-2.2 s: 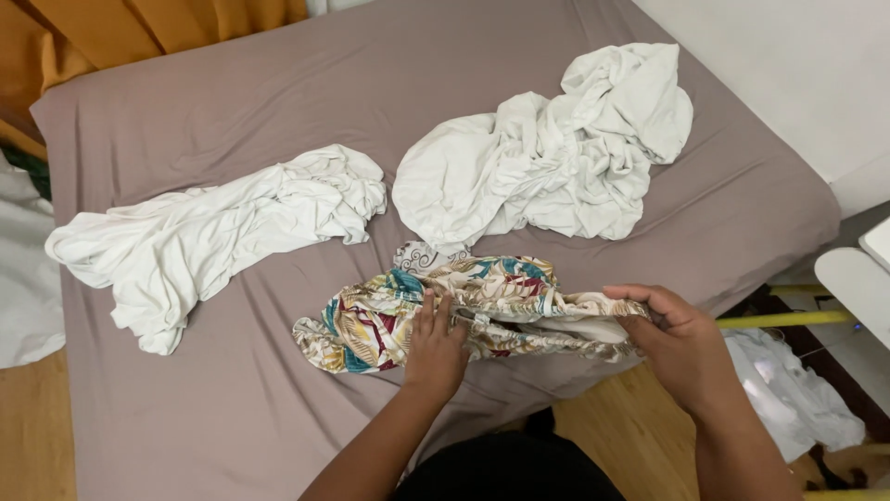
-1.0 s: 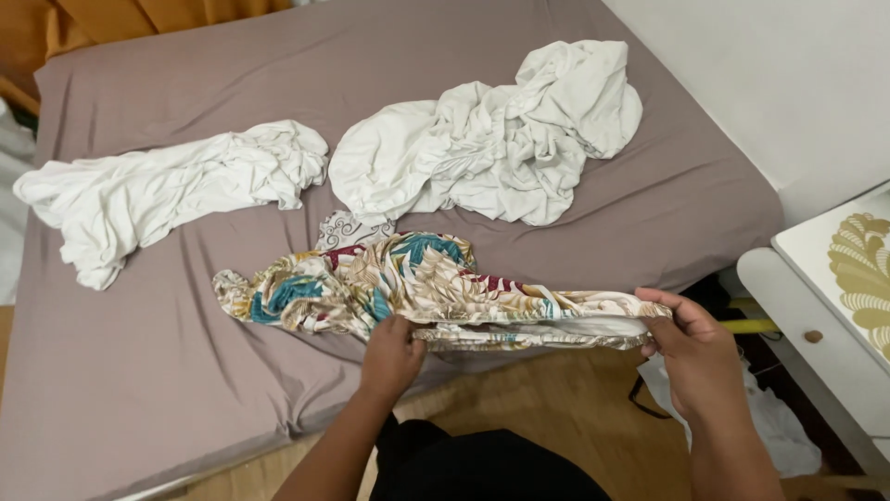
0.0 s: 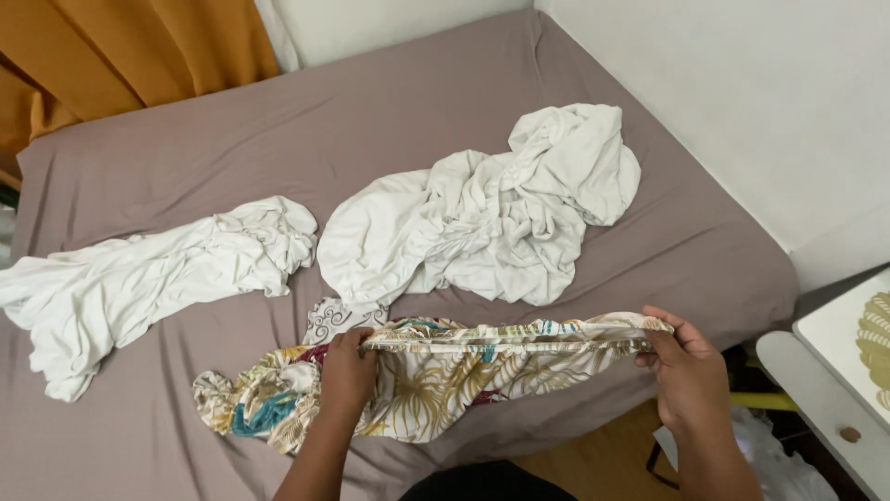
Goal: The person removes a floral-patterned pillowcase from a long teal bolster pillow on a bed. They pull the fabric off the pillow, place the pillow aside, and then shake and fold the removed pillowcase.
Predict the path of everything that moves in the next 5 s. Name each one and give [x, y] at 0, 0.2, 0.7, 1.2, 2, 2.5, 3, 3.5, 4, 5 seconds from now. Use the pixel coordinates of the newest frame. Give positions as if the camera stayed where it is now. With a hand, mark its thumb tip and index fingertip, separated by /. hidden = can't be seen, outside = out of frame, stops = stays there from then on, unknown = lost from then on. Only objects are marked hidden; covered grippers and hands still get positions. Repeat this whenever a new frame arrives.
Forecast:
floral-patterned fabric cover: [424, 376] [419, 369] [423, 339] [419, 165] [483, 185] [488, 190] [485, 173] [465, 173] [484, 173] [483, 190]
left hand: [372, 350]/[368, 333] [370, 349]/[364, 338] [388, 358]/[383, 348] [299, 97]/[266, 73] [432, 277]/[426, 269] [430, 255]/[431, 240] [466, 247]/[461, 240] [499, 228]/[488, 228] [430, 189]/[447, 197] [496, 243]/[499, 240]
right hand: [652, 326]/[646, 312] [634, 301]/[627, 290] [585, 267]/[576, 265] [607, 38]/[596, 35] [628, 246]/[627, 243] [645, 251]/[646, 246] [659, 200]/[655, 198] [522, 242]/[511, 214] [605, 215]/[594, 200] [596, 258]/[586, 246]

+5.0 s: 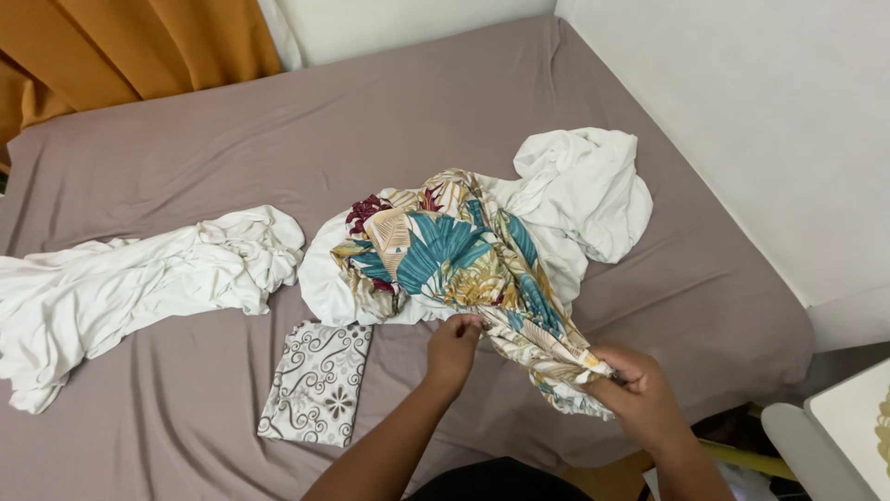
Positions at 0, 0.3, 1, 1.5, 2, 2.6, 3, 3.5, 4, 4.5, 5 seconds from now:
floral-patterned fabric cover: [466, 271] [470, 270] [476, 261] [476, 262] [497, 283] [460, 299] [441, 320] [437, 59] [442, 251] [460, 256] [465, 250]
left hand: [478, 327]/[482, 322] [491, 334]/[500, 318] [489, 325]/[488, 303] [482, 325]/[482, 305] [447, 266]/[420, 216] [419, 407]/[443, 387] [389, 444]/[390, 438] outside [369, 368]/[379, 357] [454, 386]/[459, 369] [467, 358]/[467, 339]
right hand: [587, 379]/[576, 361] [601, 391]/[591, 371] [625, 399]/[610, 378] [628, 404]/[609, 379] [676, 415]/[663, 381] [636, 353]/[627, 329] [554, 417]/[543, 406] outside [611, 305]/[594, 300] [481, 383]/[461, 342] [492, 360]/[486, 338]

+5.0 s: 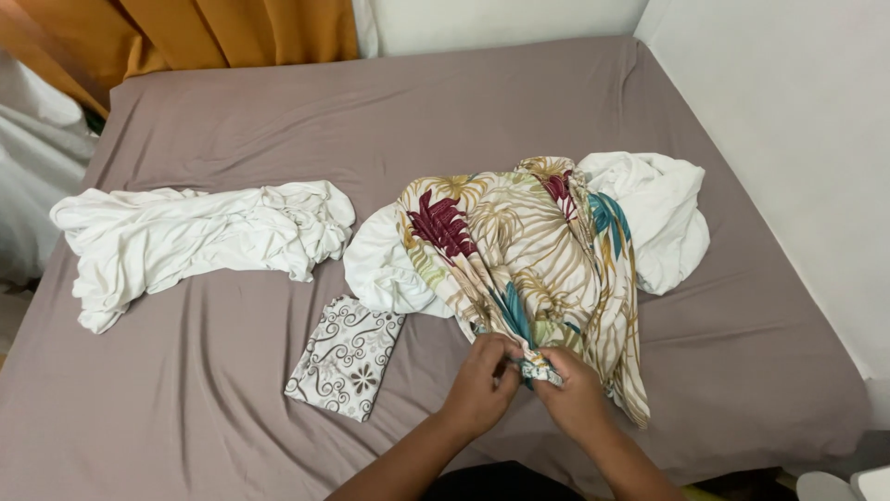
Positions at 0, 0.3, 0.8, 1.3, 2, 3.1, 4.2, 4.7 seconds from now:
floral-patterned fabric cover: [526, 264] [529, 259] [533, 262] [477, 265] [480, 300] [525, 283] [542, 269] [545, 256]
left hand: [513, 371]/[517, 352] [496, 330]/[503, 306] [393, 279]/[374, 267] [238, 189]/[227, 167] [275, 347]/[296, 346] [533, 255]/[546, 211] [456, 377]/[456, 370] [466, 319]/[458, 308]
right hand: [536, 377]/[534, 354] [565, 383]/[560, 359] [742, 340]/[755, 323] [607, 362]/[605, 329] [529, 448]/[521, 428] [468, 438]/[469, 406] [480, 436]/[464, 409] [519, 371]/[519, 353]

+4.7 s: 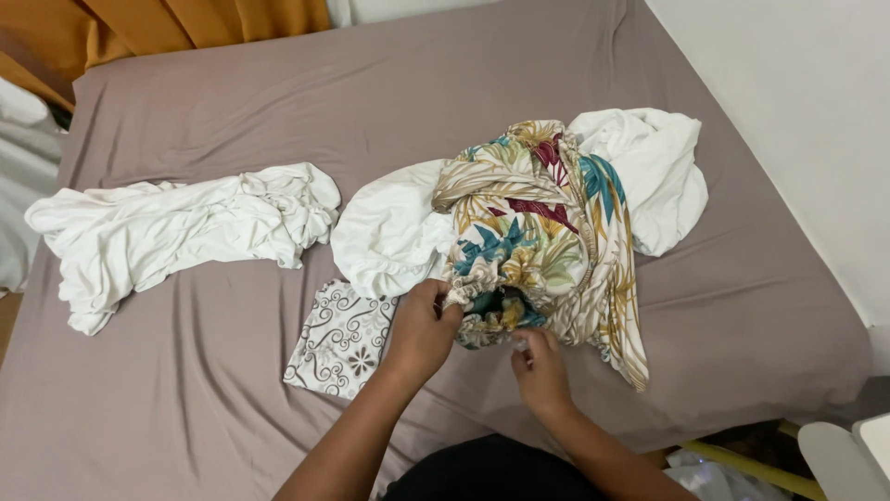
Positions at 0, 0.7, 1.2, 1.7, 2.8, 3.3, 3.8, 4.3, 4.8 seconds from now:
floral-patterned fabric cover: [535, 237] [532, 243] [533, 242] [524, 231] [519, 238] [498, 245] [501, 273] outside [495, 259]
left hand: [456, 306]/[448, 295] [451, 302]/[446, 288] [463, 322]/[477, 298] [416, 321]/[429, 281] [402, 315]/[424, 304] [365, 303]/[365, 283] unknown
right hand: [515, 354]/[514, 335] [500, 363]/[494, 337] [529, 341]/[516, 312] [559, 292]/[565, 290] [548, 320]/[555, 317] [576, 323]/[574, 315] [536, 383]/[534, 379] outside [525, 319]/[526, 317]

